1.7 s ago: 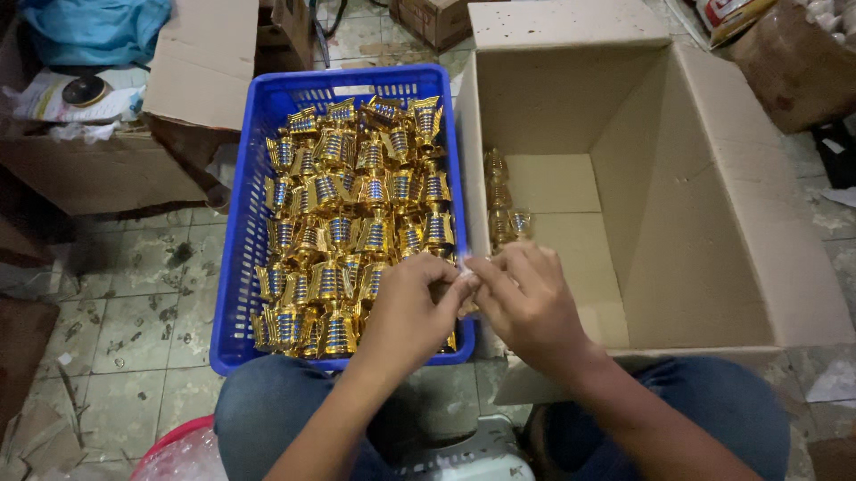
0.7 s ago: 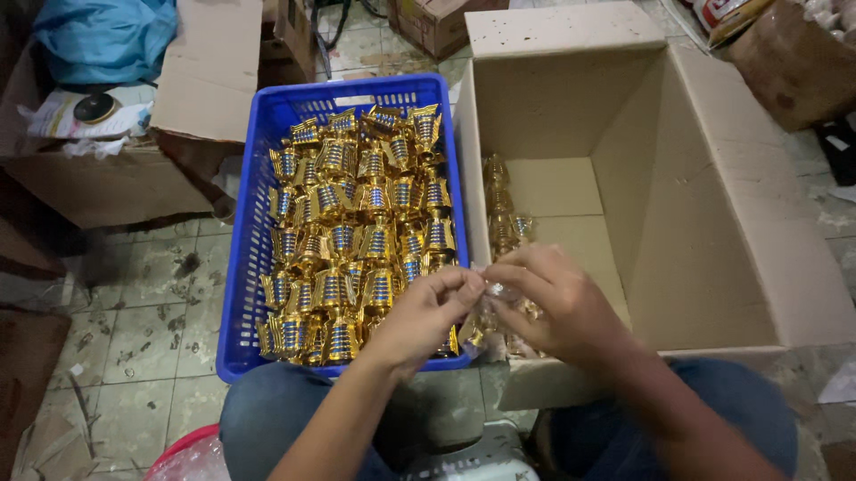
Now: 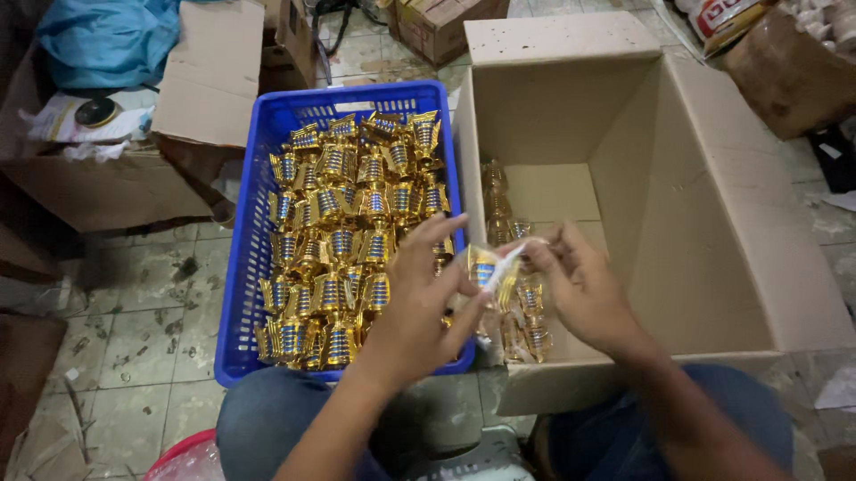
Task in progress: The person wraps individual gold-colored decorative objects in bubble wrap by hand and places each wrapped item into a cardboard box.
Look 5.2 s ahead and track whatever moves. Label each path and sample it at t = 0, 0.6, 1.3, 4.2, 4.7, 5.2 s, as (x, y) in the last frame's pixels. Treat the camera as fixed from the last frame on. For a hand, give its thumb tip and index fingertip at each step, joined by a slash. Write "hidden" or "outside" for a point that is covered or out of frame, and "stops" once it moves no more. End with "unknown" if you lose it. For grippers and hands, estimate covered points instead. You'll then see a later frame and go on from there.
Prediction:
gold trophy cup in clear plastic: (491, 273) (511, 286) (467, 276) (517, 198) stops
left hand: (482, 296)/(469, 295) (486, 283)/(479, 292) (441, 258)/(446, 263) unknown
right hand: (530, 253)/(524, 256) (522, 254)/(527, 265) (462, 320)/(466, 254) (513, 201)/(528, 192) (524, 188)/(543, 186) (551, 125)/(550, 131)

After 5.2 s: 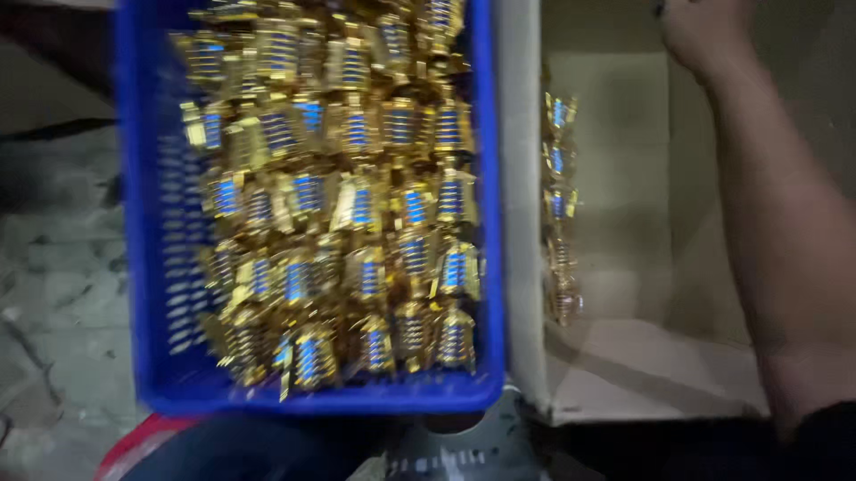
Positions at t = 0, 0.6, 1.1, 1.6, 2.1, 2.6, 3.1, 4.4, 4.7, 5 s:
gold trophy cup with blue stripes: hidden (354, 190) (436, 268) (565, 389) outside (627, 464) (586, 459) outside (597, 416) (578, 406)
clear plastic bag: hidden hidden (236, 276) (178, 274) (144, 407) (533, 397) (478, 378) (615, 357) (555, 345) (573, 344)
left hand: outside/(304, 465) outside (233, 306)/(216, 301) (162, 272)/(157, 281) (121, 393)/outside (491, 398)/(391, 408) (387, 359)/(446, 347) (540, 459)/(570, 339) (546, 455)/(535, 322) (557, 455)/(559, 342)
right hand: outside/(643, 0) (320, 214)/(354, 162) unknown

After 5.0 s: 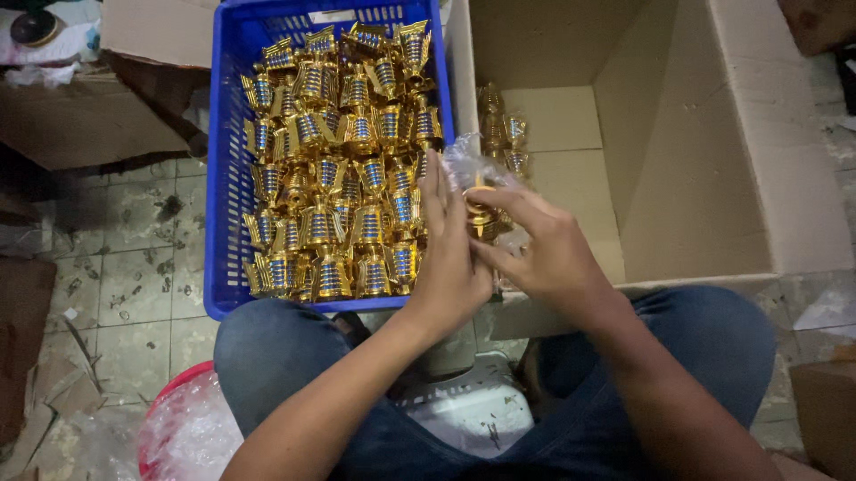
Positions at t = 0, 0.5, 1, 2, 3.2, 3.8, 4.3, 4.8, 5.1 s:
gold trophy cup with blue stripes: (484, 211) (492, 194) (494, 207) (445, 192) (470, 238) (484, 253) (490, 260) (480, 248) (486, 263)
clear plastic bag: (476, 174) (500, 190) (528, 210) (496, 163) (502, 227) (524, 248) (540, 240) (533, 223) (539, 247)
left hand: (481, 253)/(464, 162) (506, 275)/(520, 200) (473, 205)/(445, 160) (459, 175)/(430, 154) (508, 260)/(490, 210) (513, 268)/(491, 240) (519, 289)/(502, 249) (519, 268)/(494, 226) (518, 293)/(506, 255)
right hand: (475, 243)/(468, 189) (491, 232)/(497, 197) (494, 195)/(497, 197) (477, 211)/(479, 182) (495, 274)/(486, 230) (506, 266)/(514, 163) (544, 192)/(586, 115) (539, 211)/(564, 195) (517, 212)/(523, 190)

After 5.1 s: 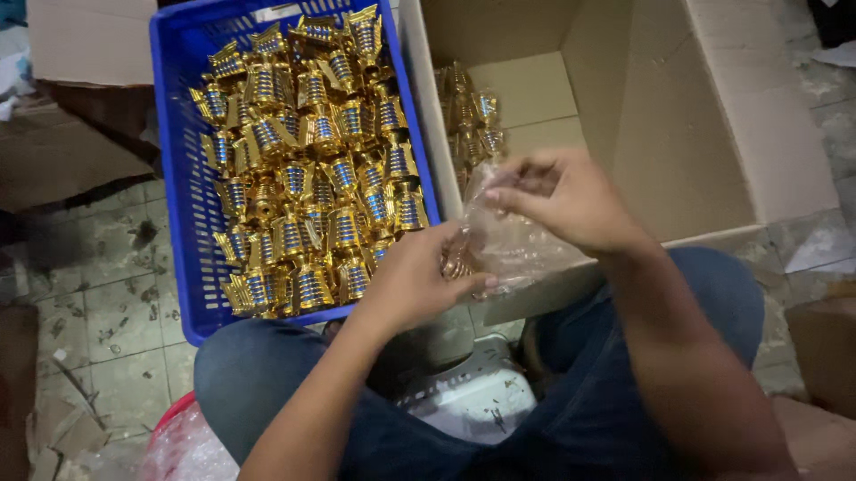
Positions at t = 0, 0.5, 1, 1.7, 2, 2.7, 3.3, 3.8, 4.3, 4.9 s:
gold trophy cup with blue stripes: (459, 257) (446, 236) (433, 229) (477, 219) (513, 231) (475, 258) (419, 204) (469, 253) (456, 264) (456, 257)
clear plastic bag: (511, 234) (478, 176) (465, 182) (497, 183) (528, 189) (467, 232) (423, 189) (462, 224) (445, 239) (444, 232)
left hand: (494, 284)/(479, 245) (457, 211)/(457, 202) (434, 192)/(421, 222) (495, 228)/(455, 195) (487, 214)/(571, 224) (429, 289)/(414, 292) (410, 177)/(442, 168) (464, 237)/(469, 257) (439, 214)/(454, 223) (443, 213)/(446, 213)
right hand: (483, 200)/(488, 176) (546, 147)/(545, 141) (554, 171)/(534, 161) (540, 139)/(534, 130) (571, 145)/(556, 136) (484, 197)/(468, 182) (460, 217)/(460, 217) (478, 216)/(466, 219) (464, 221)/(443, 188) (456, 211)/(438, 198)

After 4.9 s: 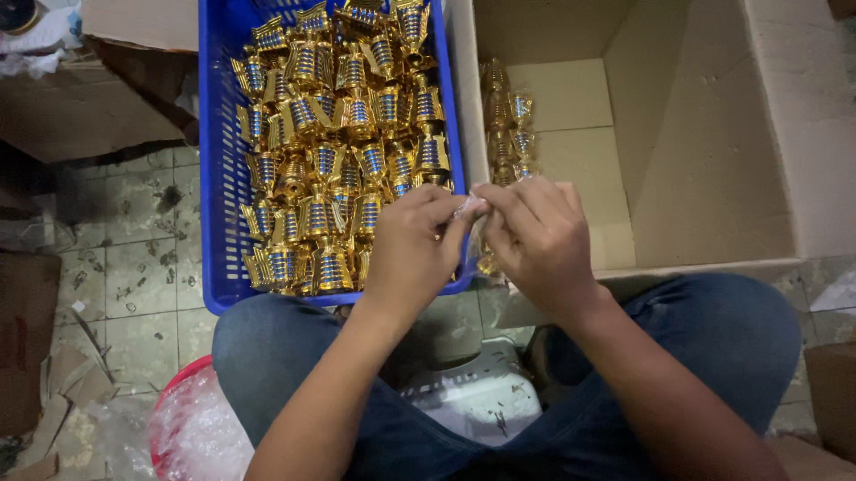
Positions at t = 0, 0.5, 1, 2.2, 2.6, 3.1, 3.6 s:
gold trophy cup with blue stripes: (487, 254) (483, 234) (493, 226) (495, 223) (458, 210) (483, 219) (534, 187)
clear plastic bag: (477, 227) (481, 214) (483, 202) (493, 216) (456, 205) (470, 213) (541, 177)
left hand: (480, 208)/(482, 209) (467, 202)/(464, 212) (485, 198)/(487, 217) (471, 186)/(459, 209) (420, 168)/(423, 191) (440, 169)/(441, 192) (495, 214)/(499, 206)
right hand: (493, 208)/(476, 192) (493, 213)/(492, 207) (472, 232)/(486, 203) (523, 181)/(530, 184) (468, 226)/(462, 213) (455, 246)/(482, 186) (548, 154)/(508, 164)

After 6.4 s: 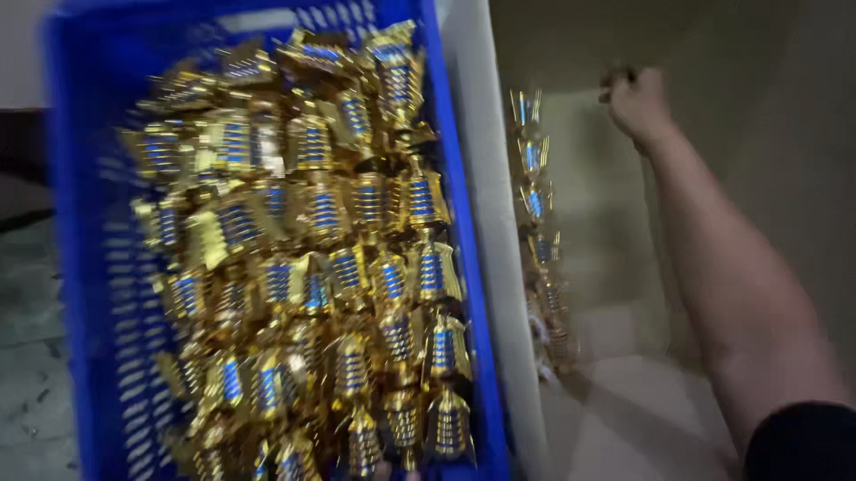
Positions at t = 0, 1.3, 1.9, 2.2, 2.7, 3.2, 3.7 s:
gold trophy cup with blue stripes: hidden (320, 322) (530, 234) (580, 344) outside outside outside
clear plastic bag: hidden (308, 410) (308, 410) (327, 401) (188, 421) outside outside
right hand: (621, 60)/(612, 80) (373, 363)/(302, 344) (539, 242)/(545, 256) unknown

